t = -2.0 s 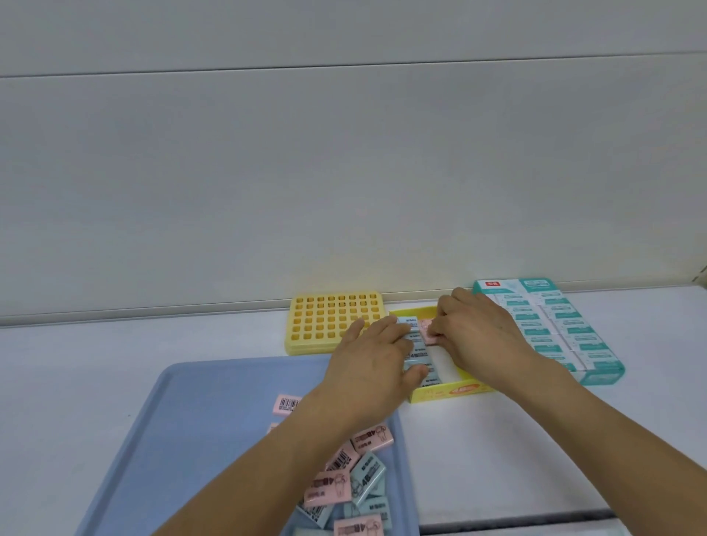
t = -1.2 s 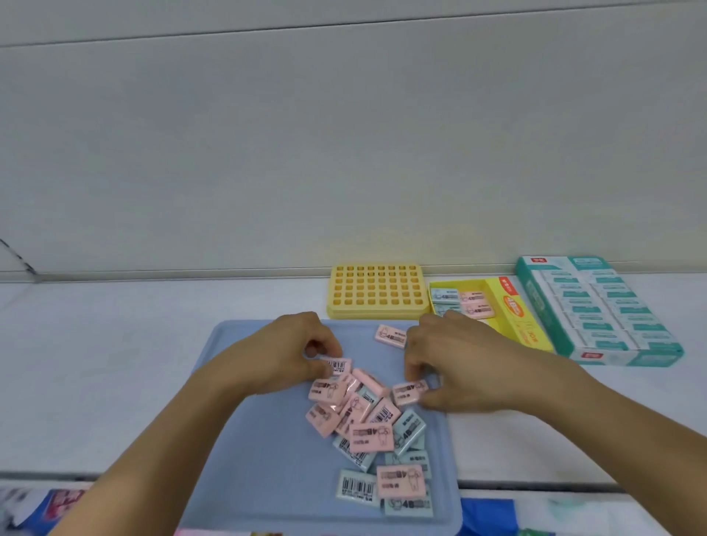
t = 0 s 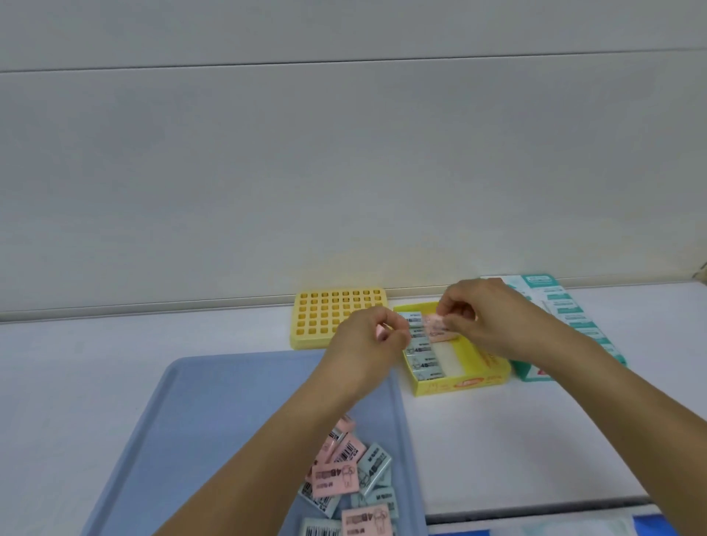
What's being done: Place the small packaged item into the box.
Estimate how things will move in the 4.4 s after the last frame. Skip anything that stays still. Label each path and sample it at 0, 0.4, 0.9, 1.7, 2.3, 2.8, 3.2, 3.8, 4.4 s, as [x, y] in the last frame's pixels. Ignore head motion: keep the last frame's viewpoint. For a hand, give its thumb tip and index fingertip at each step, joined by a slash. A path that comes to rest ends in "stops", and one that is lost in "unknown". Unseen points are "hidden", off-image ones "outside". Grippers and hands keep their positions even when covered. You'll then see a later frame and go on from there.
pink wrapped eraser: [439, 324] [448, 342] stops
pink wrapped eraser: [381, 330] [392, 346] [377, 324] [406, 308] [415, 307] [410, 302] [410, 299] [452, 358] [447, 361]
left hand: [407, 329]/[410, 332] [424, 355]/[404, 327] [417, 318]/[396, 314] [385, 300]/[403, 299] [407, 288]/[430, 297] [398, 299]/[411, 291] [419, 304]/[417, 311] [429, 372]/[408, 330] [429, 371]/[410, 328]
right hand: [439, 316]/[439, 321] [442, 343]/[435, 334] [441, 334]/[435, 338] [422, 303]/[419, 325] [404, 324]/[407, 296] [413, 315]/[425, 283] [411, 313]/[413, 305] [465, 351]/[448, 343] [450, 354]/[450, 349]

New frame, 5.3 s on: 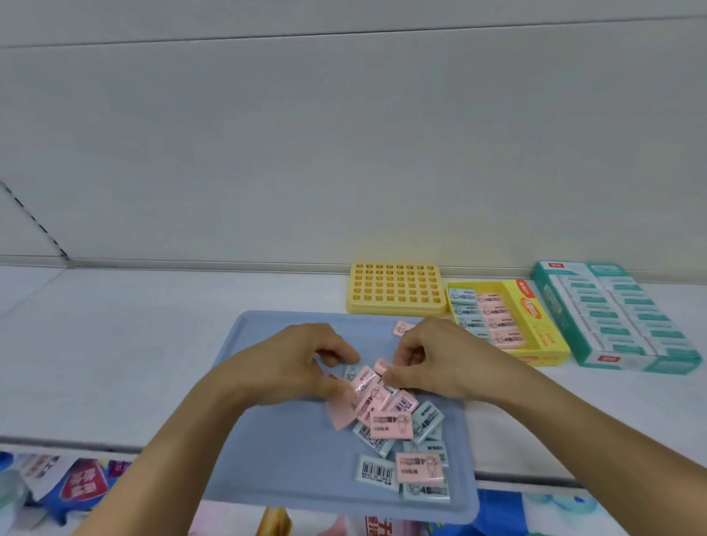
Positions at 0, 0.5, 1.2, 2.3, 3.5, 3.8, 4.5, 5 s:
pink wrapped eraser: [383, 368] [442, 331] [519, 336] [510, 344] [517, 344] stops
pink wrapped eraser: [330, 370] [327, 363] hidden hidden [452, 304] [470, 292] [491, 292] [491, 299]
left hand: [356, 396]/[358, 363] [354, 343]/[346, 347] [499, 345]/[485, 350] [514, 350]/[518, 315] [435, 243]/[474, 277] [427, 237]/[459, 265] [494, 335]/[470, 298] [473, 306]/[472, 281]
right hand: [377, 377]/[402, 382] [440, 342]/[455, 337] [514, 327]/[517, 327] [516, 338]/[516, 338] [483, 292]/[477, 293] [458, 305]/[471, 299] [489, 287]/[484, 277] [492, 294]/[485, 280]

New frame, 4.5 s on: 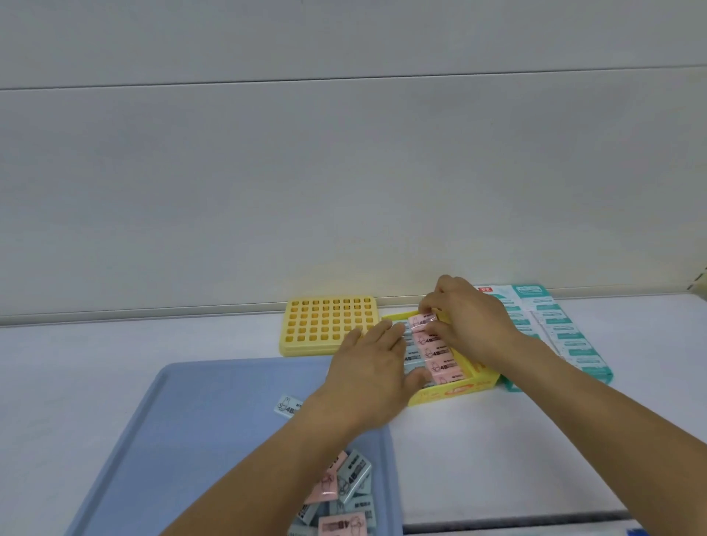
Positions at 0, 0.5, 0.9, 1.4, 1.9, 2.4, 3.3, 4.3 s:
pink wrapped eraser: [335, 373] [335, 373] [335, 373] [341, 372] [436, 326] [428, 339] hidden hidden
pink wrapped eraser: [291, 434] [291, 434] [291, 434] [297, 429] [325, 363] [378, 359] [397, 347] [430, 349]
left hand: [425, 368]/[404, 329] [399, 342]/[401, 314] [277, 402]/[290, 403] [300, 439]/[286, 434] [321, 371]/[317, 367] [383, 361]/[374, 360] [395, 356]/[399, 338] [340, 353]/[354, 343]
right hand: [421, 317]/[417, 307] [423, 324]/[418, 310] [336, 402]/[337, 410] [341, 372]/[351, 365] [431, 327]/[436, 318] [431, 326]/[423, 323] [406, 353]/[384, 329] [413, 350]/[402, 331]

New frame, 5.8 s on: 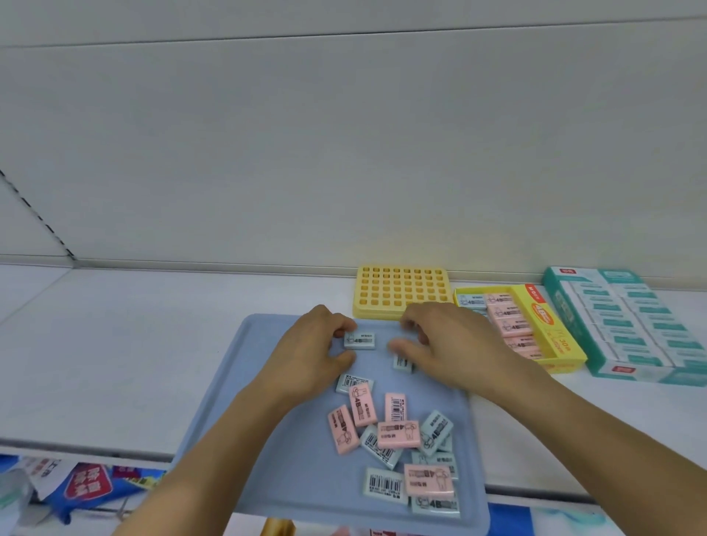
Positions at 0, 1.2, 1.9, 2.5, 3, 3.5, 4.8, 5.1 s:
blue wrapped eraser: [403, 361] [473, 310] hidden hidden hidden [474, 309] stops
blue wrapped eraser: [359, 340] [399, 332] [442, 315] [482, 320] stops
pink wrapped eraser: [429, 480] [429, 480] [429, 480] [429, 480] [429, 480] [429, 480] [423, 349] [440, 344]
pink wrapped eraser: [399, 434] [399, 434] [399, 434] [399, 434] [399, 434] [399, 434] [370, 319] [394, 321]
left hand: [352, 347]/[356, 322] [393, 342]/[394, 327] [430, 331]/[435, 308] [501, 356]/[464, 299] [490, 346]/[464, 302] [387, 496]/[392, 375] [380, 334]/[370, 325] [440, 315]/[436, 342]
right hand: [389, 340]/[401, 329] [476, 318]/[472, 310] [458, 327]/[450, 303] [492, 330]/[484, 317] [484, 327]/[478, 318] [431, 510]/[396, 395] [428, 361]/[433, 358] [458, 357]/[452, 349]

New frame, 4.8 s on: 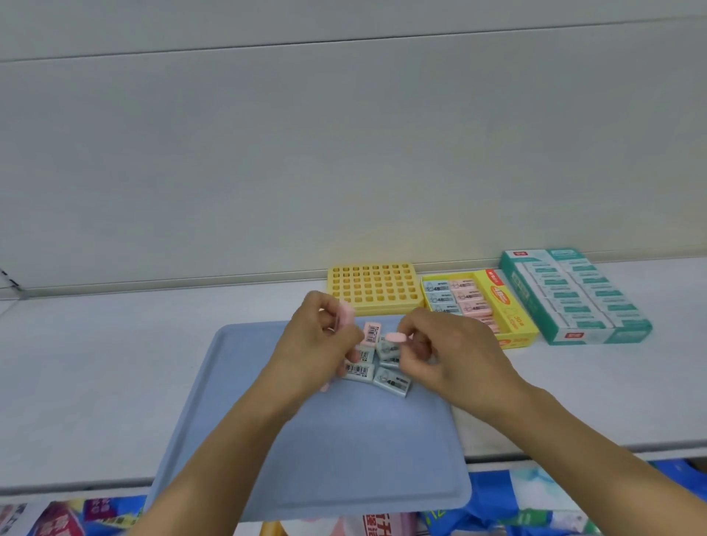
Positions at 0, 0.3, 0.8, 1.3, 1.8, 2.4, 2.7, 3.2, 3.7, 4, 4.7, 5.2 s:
pink wrapped eraser: [395, 337] [411, 330] [457, 312] [480, 319] hidden hidden hidden hidden [481, 314] [481, 314] hidden hidden
pink wrapped eraser: [344, 315] [366, 314] [405, 312] [418, 318] [411, 313] [453, 294] [464, 286] [480, 324] [485, 329] [486, 329] hidden hidden
pink wrapped eraser: [371, 334] [371, 334] [371, 334] [371, 334] [371, 334] [371, 334] [371, 334] [371, 334] [371, 334] [371, 334] [370, 338] [381, 301]
pink wrapped eraser: [328, 345] [328, 345] [328, 345] [328, 345] [328, 345] [328, 345] [328, 345] [328, 345] [328, 345] [328, 345] [326, 345] [343, 333]
left hand: [354, 328]/[343, 321] [408, 303]/[407, 328] [439, 308]/[447, 312] [442, 315]/[453, 312] [393, 265]/[443, 292] [445, 297]/[447, 290] [472, 303]/[458, 292] [478, 349]/[483, 324] [477, 349]/[483, 323] [477, 344]/[483, 320] [342, 350]/[327, 340] [357, 304]/[361, 321]
right hand: [401, 348]/[406, 344] [429, 340]/[422, 333] [453, 322]/[457, 315] [474, 321]/[474, 307] [458, 285]/[459, 288] [467, 291]/[464, 273] [468, 272]/[468, 268] [479, 330]/[474, 328] [500, 329]/[479, 327] [503, 330]/[488, 334] [376, 322]/[351, 323] [381, 311]/[389, 305]

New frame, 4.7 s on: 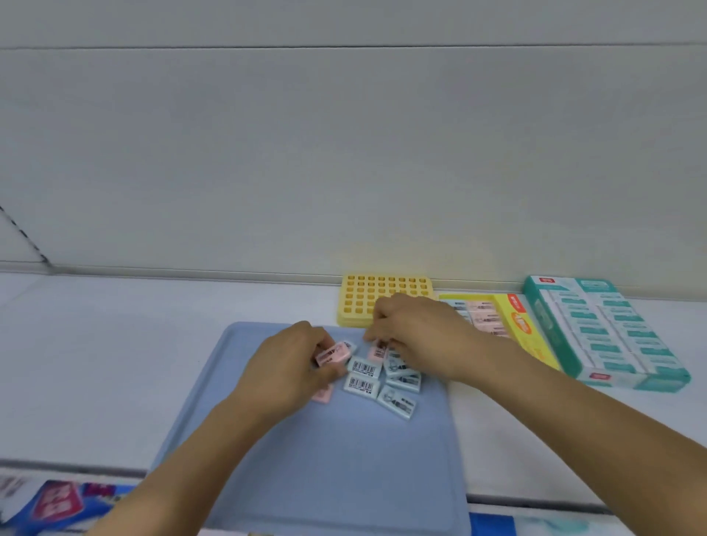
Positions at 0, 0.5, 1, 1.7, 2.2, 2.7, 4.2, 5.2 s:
pink wrapped eraser: [378, 353] [393, 317] [426, 326] [462, 290] [492, 304] hidden hidden hidden
pink wrapped eraser: [333, 355] [350, 346] [372, 320] [427, 298] [426, 318] [457, 296] hidden hidden
blue wrapped eraser: [365, 368] [365, 368] hidden hidden hidden hidden [386, 343] [440, 312]
left hand: [348, 362]/[334, 349] [368, 317]/[370, 335] [406, 326]/[407, 314] [470, 303]/[458, 300] [429, 299]/[438, 302] [423, 259]/[475, 291] [390, 325]/[392, 321] [441, 323]/[444, 292]
right hand: [386, 336]/[360, 335] [392, 328]/[401, 322] [427, 344]/[425, 309] [454, 292]/[455, 292] [482, 307]/[484, 307] [451, 291]/[457, 299] [461, 343]/[462, 336] [450, 305]/[451, 306]

